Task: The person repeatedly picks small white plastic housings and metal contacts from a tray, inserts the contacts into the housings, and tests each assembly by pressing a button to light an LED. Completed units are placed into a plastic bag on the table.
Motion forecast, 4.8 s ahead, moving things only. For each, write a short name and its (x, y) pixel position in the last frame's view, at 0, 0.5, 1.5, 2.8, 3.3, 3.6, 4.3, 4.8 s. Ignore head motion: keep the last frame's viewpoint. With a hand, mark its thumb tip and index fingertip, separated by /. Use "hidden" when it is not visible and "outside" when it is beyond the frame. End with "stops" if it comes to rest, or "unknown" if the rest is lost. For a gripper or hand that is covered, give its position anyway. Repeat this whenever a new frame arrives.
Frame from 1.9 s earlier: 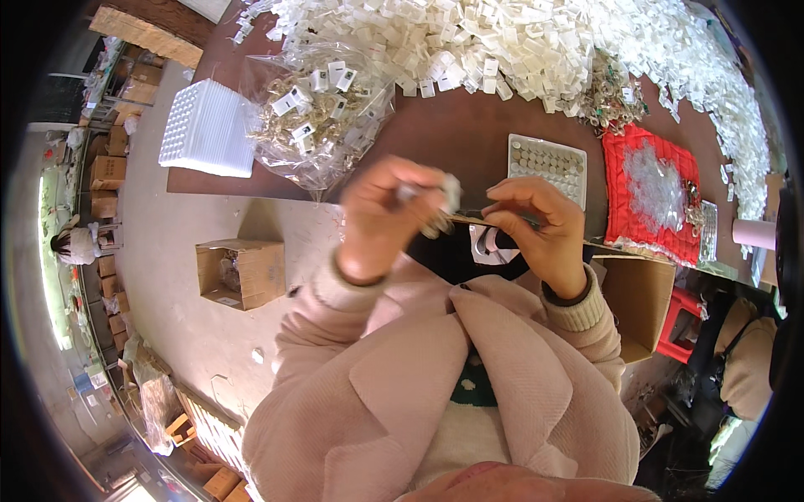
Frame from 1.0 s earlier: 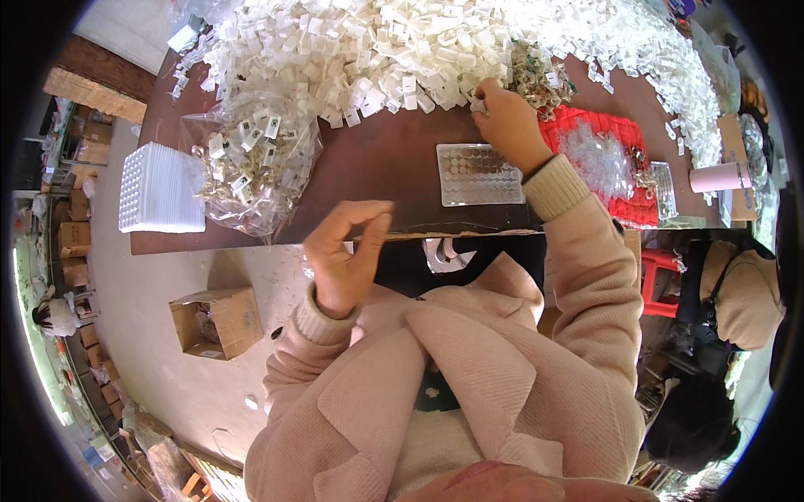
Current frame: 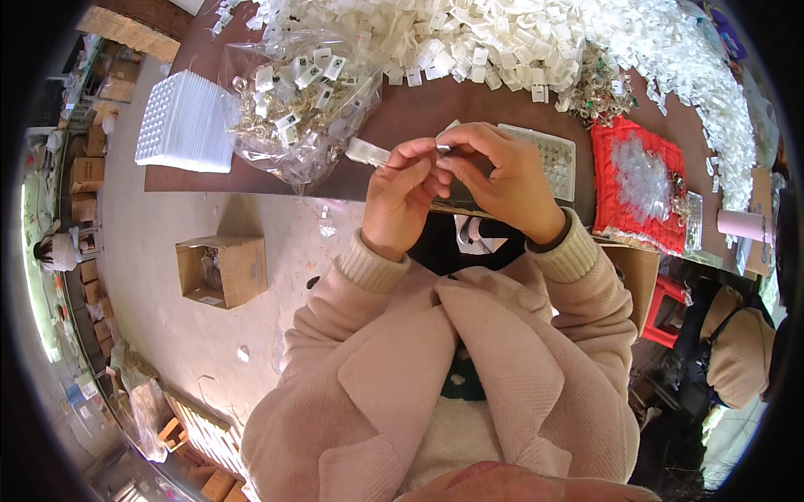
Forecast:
white hinged plastic housing: (369, 153) (374, 169) (431, 203) (479, 209) (480, 212) (477, 207) (474, 208) (518, 157)
white hinged plastic housing: (447, 134) (459, 98) stops
left hand: (418, 161)/(429, 143) (381, 200)/(381, 188) (404, 192)/(421, 192) (462, 216)/(473, 209) (463, 216)/(474, 210) (460, 213)/(472, 207) (458, 214)/(465, 205) (512, 177)/(512, 163)
right hand: (453, 159)/(450, 139) (437, 157)/(424, 138) (440, 182)/(438, 182) (613, 154)/(620, 148) (632, 123)/(628, 118) (631, 110)/(628, 105) (644, 116)/(641, 113) (634, 124)/(630, 120)

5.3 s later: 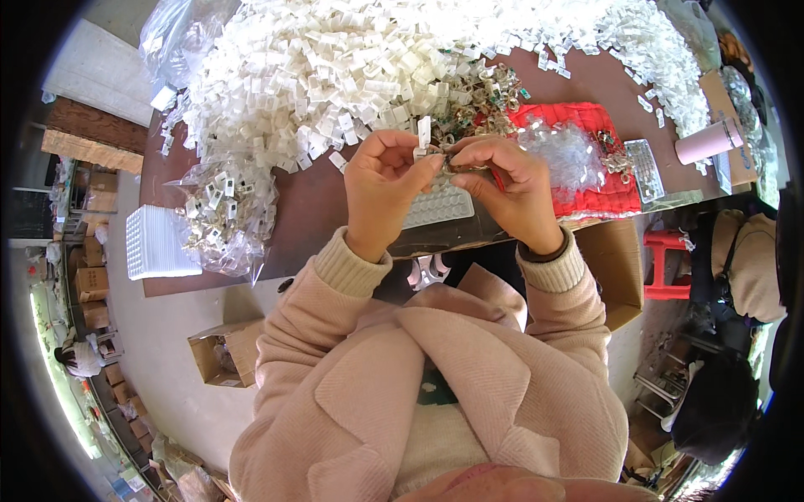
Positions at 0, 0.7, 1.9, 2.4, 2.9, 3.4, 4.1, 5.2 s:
white hinged plastic housing: (425, 136) (410, 174) (407, 195) (370, 183) (363, 203) (332, 197) (349, 221) (338, 230)
metal LED ornament with green circuit board: (447, 161) (437, 198) (425, 217) (423, 221) (394, 231) (383, 202) (397, 251) (364, 225)
metal LED ornament with green circuit board: hidden hidden hidden hidden (375, 225) (353, 206) (320, 174) (320, 174)
left hand: (436, 159)/(418, 143) (420, 200)/(401, 176) (408, 219)/(398, 194) (382, 207)/(366, 187) (368, 226)/(362, 210) (341, 213)/(330, 205) (359, 239)/(337, 224) (348, 248)/(332, 236)
right hand: (460, 172)/(460, 161) (447, 209)/(445, 201) (442, 227)/(435, 222) (424, 210)/(420, 202) (395, 225)/(384, 192) (391, 206)/(385, 181) (382, 226)/(374, 218) (377, 233)/(374, 218)

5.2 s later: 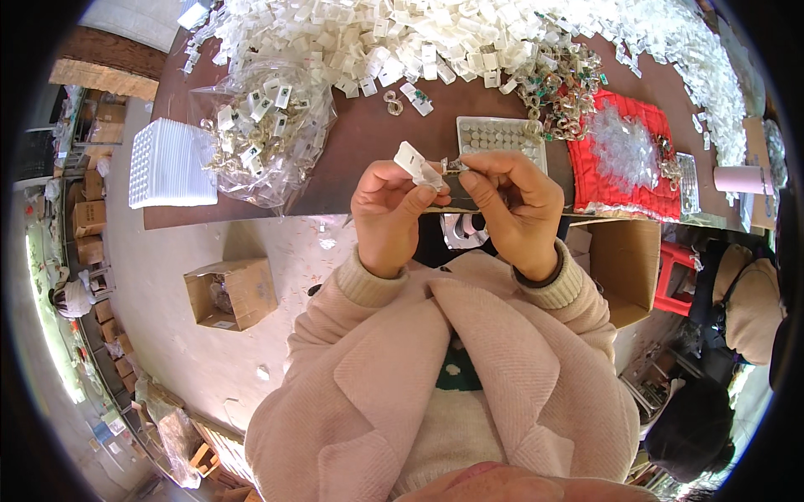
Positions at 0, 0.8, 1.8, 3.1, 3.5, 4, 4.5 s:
white hinged plastic housing: (417, 167) (417, 175) (415, 162) (436, 166) (445, 166) (465, 165) (463, 190)
metal LED ornament with green circuit board: (452, 167) (439, 185) (433, 184) (456, 218) (458, 218) (471, 222) (466, 230)
left hand: (426, 190)/(407, 173) (430, 203)/(408, 181) (419, 187)/(401, 175) (423, 180)/(427, 169) (431, 180)/(434, 169) (451, 184)/(453, 169) (449, 184)/(453, 174)
right hand: (465, 179)/(467, 162) (456, 192)/(455, 179) (445, 198)/(442, 169) (521, 150)/(516, 139) (513, 151)/(512, 143) (484, 181)/(487, 168) (480, 187)/(471, 170)

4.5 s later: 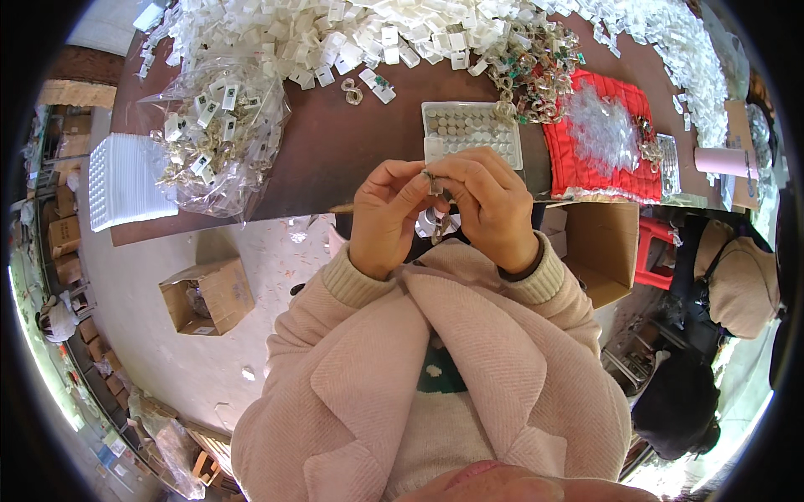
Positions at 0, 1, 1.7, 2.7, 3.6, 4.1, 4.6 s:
white hinged plastic housing: (431, 183) (420, 164) (431, 179) (420, 178) (447, 185) (454, 186) (453, 191)
metal LED ornament with green circuit board: (437, 226) (431, 227) (426, 240) (434, 235) (463, 228) (462, 230) (462, 237)
left hand: (416, 177)/(420, 165) (404, 178)/(409, 166) (408, 186)/(421, 176) (399, 173)/(417, 170) (429, 179)/(438, 178) (435, 181)/(444, 178) (434, 184)/(441, 178)
right hand: (449, 179)/(439, 163) (438, 177)/(432, 166) (437, 167)/(431, 150) (439, 190)/(432, 177) (576, 164)/(579, 153) (580, 162)/(584, 152) (584, 161)/(585, 152)

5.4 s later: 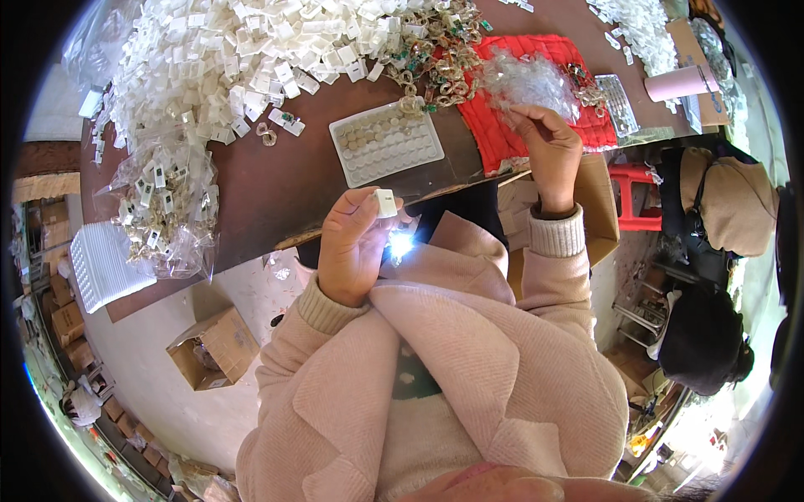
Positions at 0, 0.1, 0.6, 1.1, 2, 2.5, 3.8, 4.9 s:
white hinged plastic housing: (386, 202) (386, 203) (392, 204) (386, 214) (361, 211) (353, 215) (278, 230) (295, 225)
metal LED ornament with green circuit board: (400, 246) (401, 245) (398, 248) (385, 252) (380, 252) (367, 252) hidden hidden
metal LED ornament with green circuit board: (266, 133) (266, 133) (266, 133) (266, 133) (266, 133) (266, 133) (313, 256) (426, 189)
left hand: (366, 202)/(376, 192) (366, 202)/(376, 191) (373, 204)/(381, 190) (369, 207)/(370, 192) (339, 215)/(345, 197) (341, 220)/(337, 204) (292, 214)/(291, 207) (278, 124)/(279, 107)
right hand: (515, 119)/(516, 108) (514, 117)/(514, 108) (420, 191)/(407, 173) (409, 215)/(382, 196) (377, 207)/(371, 197) (371, 205)/(361, 200) (307, 207)/(281, 192) (391, 186)/(384, 174)

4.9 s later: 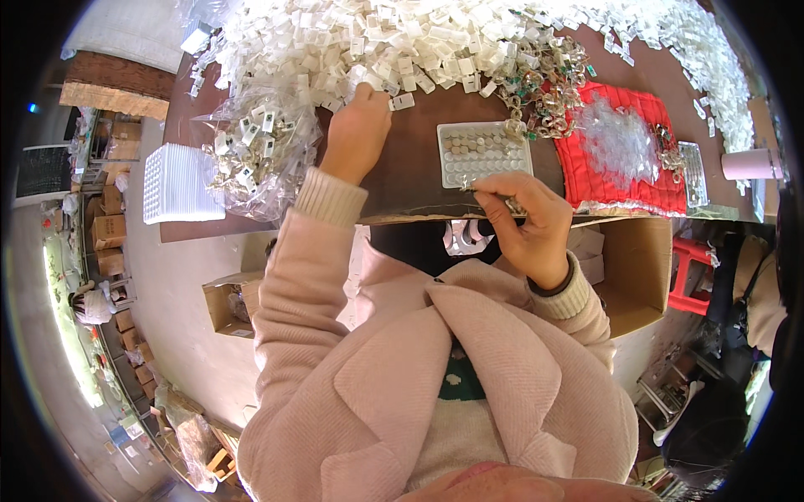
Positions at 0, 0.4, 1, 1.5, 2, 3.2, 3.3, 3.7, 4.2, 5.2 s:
white hinged plastic housing: (388, 204) (394, 204) (387, 207) (394, 214) (385, 214) hidden hidden (400, 204) (405, 211) (396, 205)
white hinged plastic housing: (398, 102) (424, 174) (417, 180) (410, 171) (406, 173) (421, 174) (421, 173) (431, 170) (439, 180) (426, 174)
metal LED ornament with green circuit board: (514, 206) (497, 204) (480, 212) (474, 205) (461, 206) (432, 227) (431, 228) (436, 223) (440, 227) (429, 226)
left hand: (389, 111)/(394, 96) (426, 198)/(419, 173) (426, 207)/(410, 185) (419, 198)/(403, 183) (410, 198)/(395, 186) (408, 188)/(410, 179) (408, 187)/(411, 178) (418, 189)/(422, 176) (429, 200)/(431, 184) (413, 186)/(419, 178)
right hand: (485, 195)/(482, 181) (464, 193)/(462, 178) (443, 215)/(437, 195) (440, 207)/(442, 182) (441, 202)/(446, 192) (485, 151)/(481, 140) (482, 152)/(480, 144) (456, 188)/(449, 171) (457, 205)/(445, 188) (472, 159)/(458, 145)

